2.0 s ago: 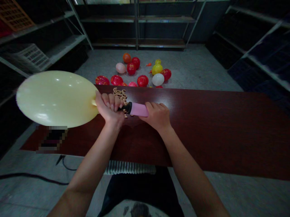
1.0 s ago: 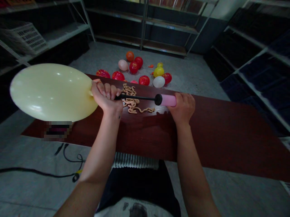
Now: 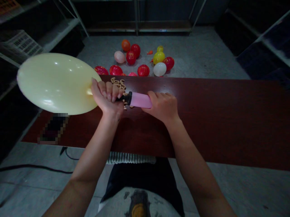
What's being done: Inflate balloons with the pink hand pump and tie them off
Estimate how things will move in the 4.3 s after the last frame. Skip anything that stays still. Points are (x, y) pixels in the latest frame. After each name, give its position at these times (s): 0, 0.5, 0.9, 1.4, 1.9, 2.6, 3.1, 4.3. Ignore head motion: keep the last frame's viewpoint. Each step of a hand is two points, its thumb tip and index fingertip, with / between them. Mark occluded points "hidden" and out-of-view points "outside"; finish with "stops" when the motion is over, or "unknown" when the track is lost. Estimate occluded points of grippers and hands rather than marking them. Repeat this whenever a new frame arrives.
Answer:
pale yellow balloon: (59, 84) (37, 96) (19, 98) (13, 93) (55, 82) (32, 94) (22, 98) (40, 89)
pink hand pump: (140, 100) (144, 95) (154, 93) (147, 97) (139, 101) (146, 95) (156, 93) (136, 99)
left hand: (80, 71)/(104, 95) (71, 79)/(88, 92) (49, 80)/(79, 92) (48, 73)/(81, 96) (82, 73)/(103, 94) (73, 81)/(86, 92) (64, 83)/(83, 92) (84, 78)/(98, 95)
right hand: (144, 104)/(150, 98) (148, 98)/(153, 89) (160, 94)/(165, 85) (150, 100)/(157, 93) (143, 105)/(148, 98) (150, 97)/(156, 88) (163, 92)/(168, 86) (139, 103)/(145, 96)

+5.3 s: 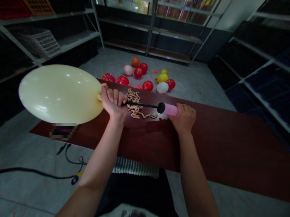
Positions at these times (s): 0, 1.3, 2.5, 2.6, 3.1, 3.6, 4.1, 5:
pale yellow balloon: (61, 95) (73, 60) (96, 51) (101, 67) (69, 68) (56, 76) (73, 66) (88, 76)
pink hand pump: (169, 110) (160, 109) (153, 111) (153, 110) (155, 110) (163, 109) (158, 110) (155, 109)
left hand: (104, 85)/(110, 101) (107, 68)/(111, 82) (129, 73)/(132, 93) (129, 72)/(132, 92) (114, 68)/(123, 82) (89, 68)/(106, 83) (105, 68)/(117, 80) (124, 72)/(129, 93)
right hand: (170, 110)/(174, 106) (160, 113)/(165, 111) (151, 116)/(158, 112) (151, 115)/(157, 112) (153, 114)/(160, 111) (163, 112)/(170, 108) (156, 115)/(163, 112) (153, 114)/(159, 111)

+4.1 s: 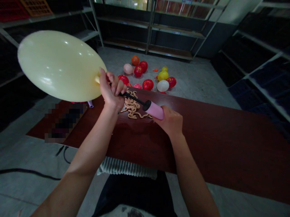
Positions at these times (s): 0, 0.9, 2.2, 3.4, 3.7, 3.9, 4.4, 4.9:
pale yellow balloon: (62, 66) (79, 77) (78, 77) (56, 74) (55, 75) (56, 76) (83, 65) (65, 72)
pink hand pump: (155, 110) (152, 109) (154, 110) (162, 109) (162, 110) (159, 109) (153, 110) (156, 108)
left hand: (97, 68)/(110, 80) (118, 71)/(124, 93) (117, 75)/(122, 92) (99, 69)/(105, 86) (95, 67)/(104, 86) (98, 67)/(107, 87) (124, 76)/(128, 94) (111, 74)/(117, 89)
right hand: (154, 115)/(161, 111) (150, 114)/(157, 111) (153, 116)/(160, 112) (162, 112)/(169, 108) (162, 113)/(168, 109) (160, 113)/(166, 111) (152, 115)/(159, 110) (156, 112)/(162, 108)

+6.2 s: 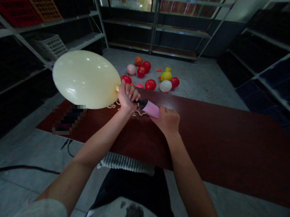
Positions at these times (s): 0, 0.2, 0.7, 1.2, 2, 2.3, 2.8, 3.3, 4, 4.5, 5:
pale yellow balloon: (87, 80) (95, 72) (67, 71) (55, 75) (74, 71) (90, 74) (55, 80) (58, 78) (86, 72) (73, 75) (61, 79)
pink hand pump: (152, 110) (152, 109) (153, 106) (160, 107) (152, 108) (151, 107) (159, 106) (161, 107) (152, 109) (151, 107) (158, 107)
left hand: (120, 77)/(125, 93) (124, 76)/(128, 94) (113, 73)/(117, 88) (99, 68)/(106, 86) (122, 72)/(127, 94) (122, 72)/(124, 92) (100, 71)/(102, 85) (99, 73)/(105, 86) (122, 77)/(128, 94) (116, 75)/(121, 90) (105, 71)/(109, 87)
right hand: (153, 114)/(159, 112) (152, 114)/(158, 111) (153, 110)/(161, 105) (165, 109)/(170, 105) (153, 112)/(158, 108) (152, 111)/(158, 107) (161, 110)/(166, 105) (164, 110)/(169, 106) (152, 114)/(158, 110) (149, 110)/(158, 107) (160, 109)/(166, 106)

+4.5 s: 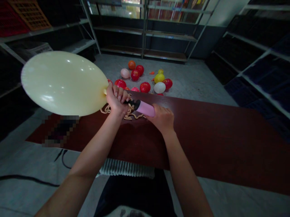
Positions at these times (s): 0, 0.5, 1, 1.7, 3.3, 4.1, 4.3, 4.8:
pale yellow balloon: (65, 83) (52, 89) (62, 86) (86, 82) (149, 75) (150, 81) (152, 80) (154, 79)
pink hand pump: (146, 109) (151, 109) (150, 111) (149, 116) (151, 122) stops
left hand: (109, 81)/(115, 95) (97, 78)/(103, 93) (103, 80)/(110, 96) (124, 82)/(128, 102) (137, 103)/(137, 106) (143, 105)/(142, 109) (141, 101)/(140, 105) (124, 98)/(125, 96)
right hand: (145, 113)/(152, 109) (155, 111)/(161, 107) (151, 114)/(158, 110) (141, 115)/(143, 106) (141, 101)/(136, 98) (144, 104)/(142, 104) (143, 103)/(141, 105) (146, 100)/(144, 102)

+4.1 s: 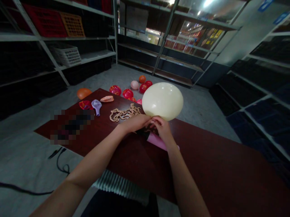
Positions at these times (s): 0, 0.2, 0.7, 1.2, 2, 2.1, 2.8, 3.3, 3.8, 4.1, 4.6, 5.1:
pale yellow balloon: (163, 101) (164, 101) (166, 100) (170, 101) (175, 102) (173, 102) (173, 103) (171, 103) (170, 102) (168, 101) (167, 100) (170, 103)
short beige string: hidden hidden hidden (140, 109) (149, 118) (151, 118) (151, 115) (154, 120) (157, 118) (160, 117) stops
left hand: (151, 121)/(150, 125) (150, 118)/(148, 121) (134, 110)/(135, 108) (140, 106)/(140, 104) (149, 116)/(148, 117) (150, 116)/(149, 118) (149, 115)/(154, 114) (154, 118)/(156, 118) (154, 116)/(155, 117) (155, 117)/(155, 120) (154, 119)/(156, 118) (158, 123)/(160, 123)
right hand: (153, 120)/(150, 120) (152, 120)/(148, 120) (155, 118)/(152, 118) (156, 117)/(153, 118) (158, 116)/(156, 116) (157, 116)/(156, 116) (158, 115)/(157, 116) (158, 115)/(157, 116) (163, 114)/(160, 116) (168, 113)/(163, 114) (167, 113)/(162, 115) (155, 117)/(154, 118)

